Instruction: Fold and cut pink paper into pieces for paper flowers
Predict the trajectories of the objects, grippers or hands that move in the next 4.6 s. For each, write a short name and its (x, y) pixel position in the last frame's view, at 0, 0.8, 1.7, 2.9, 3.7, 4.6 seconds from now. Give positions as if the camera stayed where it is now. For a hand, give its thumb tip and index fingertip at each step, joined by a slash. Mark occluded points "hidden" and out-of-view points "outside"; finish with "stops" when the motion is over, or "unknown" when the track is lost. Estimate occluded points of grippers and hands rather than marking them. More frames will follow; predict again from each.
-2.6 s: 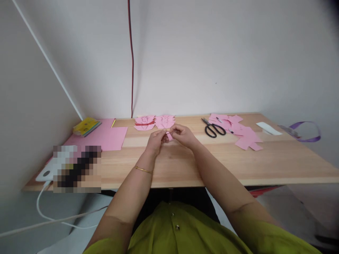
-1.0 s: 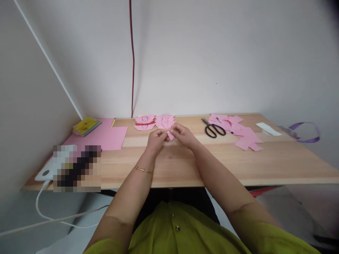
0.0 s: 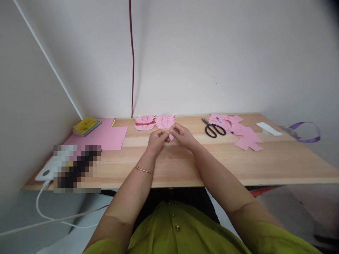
left hand: (170, 132)/(169, 136) (170, 133)/(168, 136) (169, 132)/(168, 134) (168, 132)/(166, 134) (167, 131)/(165, 129) (171, 134)/(168, 133)

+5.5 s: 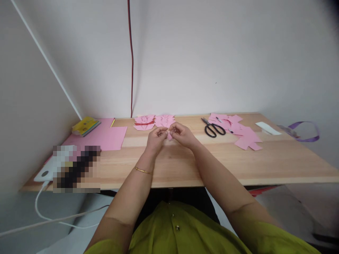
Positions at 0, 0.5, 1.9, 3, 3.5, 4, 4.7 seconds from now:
left hand: (169, 133)/(168, 130) (169, 135)/(168, 137) stops

